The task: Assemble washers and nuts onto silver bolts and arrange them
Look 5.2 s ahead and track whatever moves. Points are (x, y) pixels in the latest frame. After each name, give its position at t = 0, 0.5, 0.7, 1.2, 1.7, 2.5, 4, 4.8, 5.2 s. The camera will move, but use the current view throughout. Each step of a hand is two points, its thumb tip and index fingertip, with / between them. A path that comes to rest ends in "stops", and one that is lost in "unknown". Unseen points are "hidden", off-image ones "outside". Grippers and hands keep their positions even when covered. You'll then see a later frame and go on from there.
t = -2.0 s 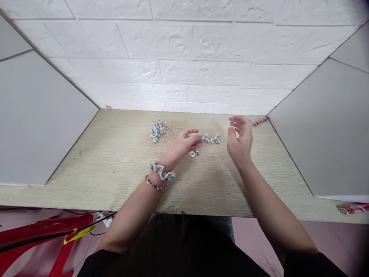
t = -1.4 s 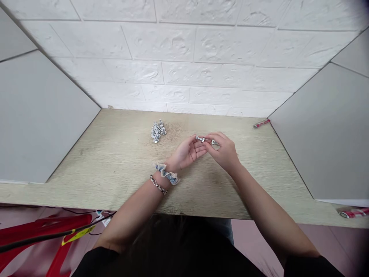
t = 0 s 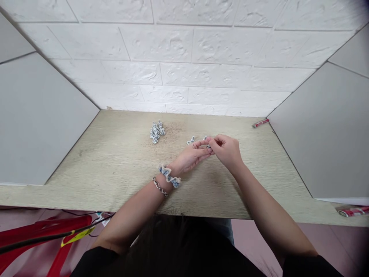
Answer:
left hand: (210, 150)/(213, 141) (206, 143)/(210, 143) (203, 141)/(208, 143) (206, 145)/(209, 142) (206, 144)/(209, 144) (204, 144)/(207, 146) (205, 140)/(207, 144) (210, 147)/(213, 144) (208, 146)/(211, 144)
right hand: (209, 139)/(214, 149) (210, 138)/(214, 146) (210, 139)/(209, 142) (209, 139)/(215, 147) (205, 144)/(212, 149) (210, 148)/(204, 141) (208, 140)/(207, 143) (211, 135)/(218, 151) (210, 137)/(219, 152)

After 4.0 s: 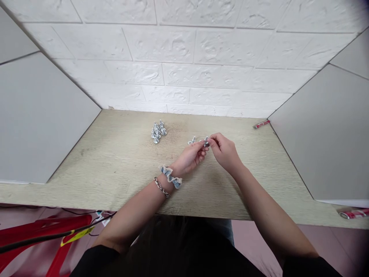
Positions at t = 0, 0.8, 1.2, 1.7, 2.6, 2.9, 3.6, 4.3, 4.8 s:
silver bolt: (206, 144) (214, 146) (212, 146) (208, 142) (209, 143) (208, 142) (210, 147) (226, 129) (226, 129)
flat silver washer: (206, 144) (214, 146) (211, 146) (208, 142) (209, 143) (207, 142) (208, 147) (222, 166) (221, 166)
silver nut: (205, 145) (212, 147) (210, 146) (206, 143) (207, 143) (207, 143) (208, 149) hidden hidden
left hand: (206, 140)/(208, 145) (211, 147)/(214, 144) (209, 146)/(212, 145) (206, 141)/(208, 143) (207, 143)/(208, 144) (205, 143)/(209, 145) (209, 142)/(211, 149) (224, 164)/(221, 168) (224, 165)/(219, 170)
right hand: (209, 141)/(208, 143) (212, 135)/(219, 151) (211, 137)/(220, 152) (213, 141)/(208, 140) (211, 138)/(216, 148) (210, 139)/(214, 146) (210, 140)/(211, 149) (225, 131)/(224, 128) (225, 130)/(223, 130)

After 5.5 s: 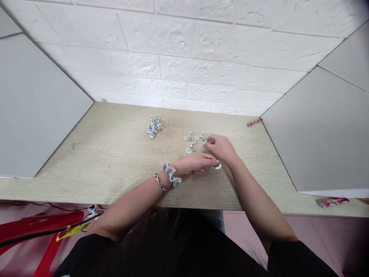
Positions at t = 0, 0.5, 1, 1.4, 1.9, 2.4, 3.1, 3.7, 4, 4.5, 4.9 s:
flat silver washer: (218, 166) (210, 148) (206, 149) (203, 150) hidden hidden (201, 148) stops
silver nut: hidden hidden (203, 166) (206, 170) (206, 154) (201, 148) (213, 144) (207, 148) stops
left hand: (223, 162)/(216, 168) (214, 148)/(209, 154) (212, 147)/(211, 170) (216, 169)/(220, 172) (203, 139)/(216, 149) (199, 135)/(210, 144) (209, 158)/(213, 160) (212, 168)/(212, 172) (211, 166)/(210, 168) (212, 167)/(211, 162) (212, 167)/(210, 160)
right hand: (207, 144)/(205, 143) (206, 141)/(216, 149) (207, 154)/(215, 157) (203, 151)/(210, 158) (206, 150)/(210, 152) (207, 156)/(204, 156) (212, 149)/(211, 146) (209, 152)/(208, 151) (209, 147)/(208, 149) (207, 144)/(205, 142) (207, 144)/(206, 145)

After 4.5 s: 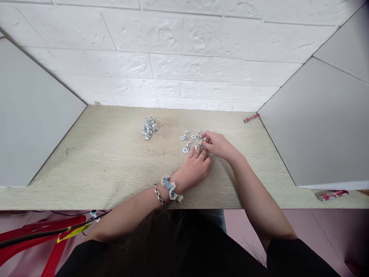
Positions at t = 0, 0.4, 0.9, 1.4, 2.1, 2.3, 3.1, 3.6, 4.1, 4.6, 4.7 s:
left hand: (209, 166)/(208, 161) (210, 166)/(208, 159) (210, 165)/(209, 160) (175, 128)/(176, 126) (154, 130)/(159, 130) (155, 130)/(159, 131) (192, 134)/(193, 133) (197, 140)/(199, 137) (198, 140)/(198, 143) (195, 133)/(193, 144) (194, 134)/(193, 144)
right hand: (204, 143)/(201, 141) (204, 142)/(202, 144) (203, 142)/(201, 142) (201, 139)/(200, 134) (201, 139)/(199, 135) (201, 139)/(199, 134) (201, 129)/(197, 142) (200, 131)/(200, 144) (198, 135)/(201, 144) (199, 142)/(195, 138) (200, 141)/(198, 134)

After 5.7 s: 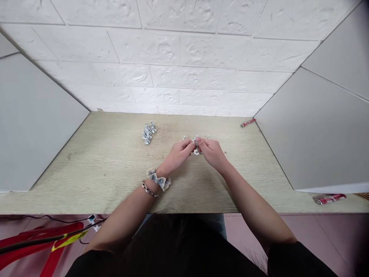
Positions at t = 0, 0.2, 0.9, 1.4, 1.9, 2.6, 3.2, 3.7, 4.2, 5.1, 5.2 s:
right hand: (197, 138)/(200, 152) (195, 140)/(199, 150) (197, 144)/(199, 143) (196, 140)/(197, 151) (197, 148)/(196, 145) (196, 141)/(198, 153) (196, 145)/(195, 147) (197, 145)/(192, 140) (195, 144)/(198, 151) (194, 145)/(195, 148) (194, 145)/(194, 147)

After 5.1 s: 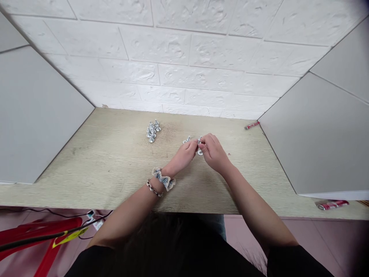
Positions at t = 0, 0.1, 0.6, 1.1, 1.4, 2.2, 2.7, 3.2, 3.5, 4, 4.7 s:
right hand: (199, 145)/(200, 148) (199, 145)/(199, 147) (201, 143)/(201, 147) (202, 149)/(199, 147) (202, 144)/(204, 150) (200, 146)/(198, 145) (207, 138)/(204, 153) (200, 140)/(201, 148) (200, 146)/(198, 145) (205, 135)/(204, 153) (202, 146)/(197, 145)

